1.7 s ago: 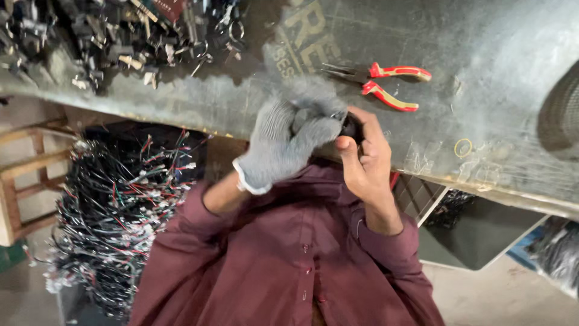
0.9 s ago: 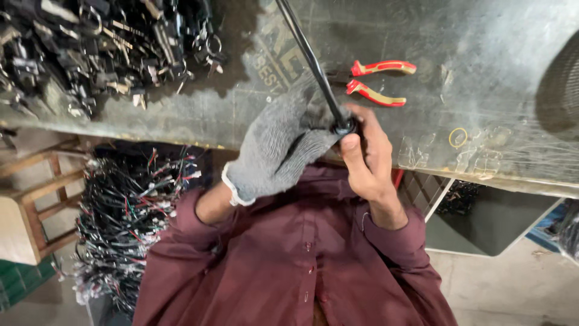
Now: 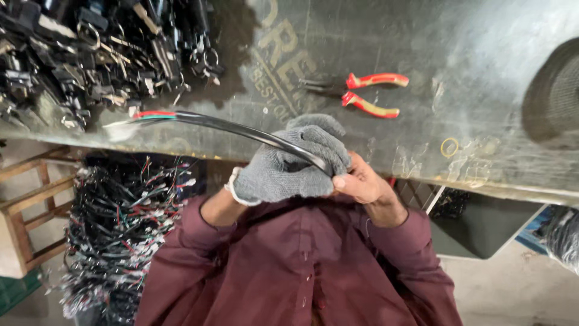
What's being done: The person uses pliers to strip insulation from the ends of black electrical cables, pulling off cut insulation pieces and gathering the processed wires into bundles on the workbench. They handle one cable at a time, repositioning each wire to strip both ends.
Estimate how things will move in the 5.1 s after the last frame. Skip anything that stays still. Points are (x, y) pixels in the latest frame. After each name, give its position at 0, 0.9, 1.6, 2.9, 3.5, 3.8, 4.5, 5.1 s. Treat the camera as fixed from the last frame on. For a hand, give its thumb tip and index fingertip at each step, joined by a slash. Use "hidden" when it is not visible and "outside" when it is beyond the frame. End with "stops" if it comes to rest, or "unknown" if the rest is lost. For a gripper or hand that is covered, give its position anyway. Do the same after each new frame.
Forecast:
red and yellow pliers: (360, 92) (378, 93) (353, 134) hidden (346, 99) (379, 60) stops
black cable with ignition switch: (251, 134) (339, 69) (373, 115) (365, 167) (249, 144) hidden hidden hidden
black cable with ignition switch: hidden hidden hidden hidden hidden hidden outside (270, 39)
left hand: (325, 194)/(329, 175) (305, 139)/(316, 122) (335, 179)/(330, 106) (328, 213)/(339, 160) (268, 128)/(250, 88) (79, 23)/outside (328, 71)/(338, 62) (231, 4)/outside
right hand: (335, 183)/(307, 147) (367, 102)/(375, 93) (319, 126)/(348, 119) (326, 151)/(331, 145) (322, 119)/(356, 92) outside (406, 18)/(402, 15) (313, 123)/(325, 112)

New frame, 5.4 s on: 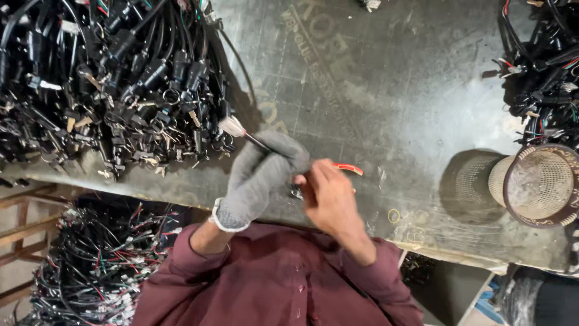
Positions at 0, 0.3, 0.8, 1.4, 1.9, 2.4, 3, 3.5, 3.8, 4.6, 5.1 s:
red and yellow pliers: (344, 169) (344, 169) (344, 169) (344, 169) (344, 169) (344, 169) (344, 169) (322, 163) (362, 164) (321, 169) (326, 172)
black cable with ignition switch: (264, 148) (360, 191) (352, 116) (235, 147) (243, 135) (287, 127) (285, 115) (283, 115) (329, 121) (325, 130) (333, 134)
left hand: (250, 130)/(256, 130) (331, 222)/(342, 221) (302, 160)/(308, 148) (296, 173)/(288, 138) (302, 170)/(308, 132) (318, 182)/(326, 154) (310, 175)/(314, 167) (283, 147)/(289, 136) (303, 164)/(314, 149) (309, 187)/(304, 147) (310, 195)/(307, 152)
right hand: (303, 180)/(304, 174) (382, 186)/(358, 200) (409, 137)/(382, 130) (311, 169)/(312, 152) (313, 175)/(318, 157) (320, 182)/(310, 175) (311, 183)/(312, 158) (316, 178)/(336, 157) (333, 173)/(334, 161) (312, 180)/(319, 167) (314, 184)/(322, 171)

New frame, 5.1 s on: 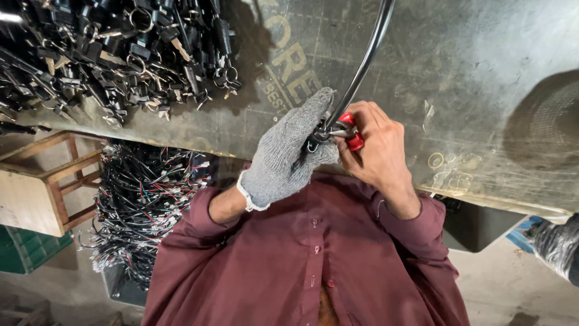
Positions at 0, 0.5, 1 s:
black cable with ignition switch: (364, 68) (380, 67) (405, 122)
left hand: (329, 154)/(323, 98) (322, 140)/(325, 97) (331, 170)/(350, 119)
right hand: (336, 135)/(347, 118) (338, 131)/(357, 126) (326, 139)/(344, 128)

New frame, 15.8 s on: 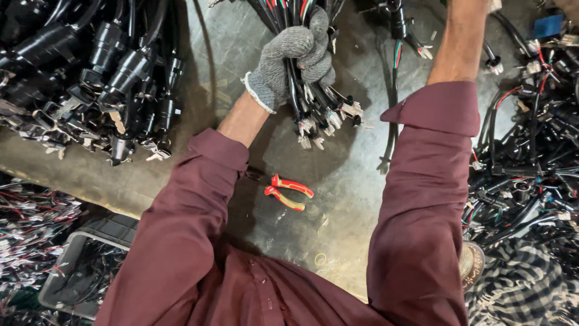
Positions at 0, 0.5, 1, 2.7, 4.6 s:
bundle of black cables with white connectors: (303, 72) hidden hidden (261, 111) (259, 120)

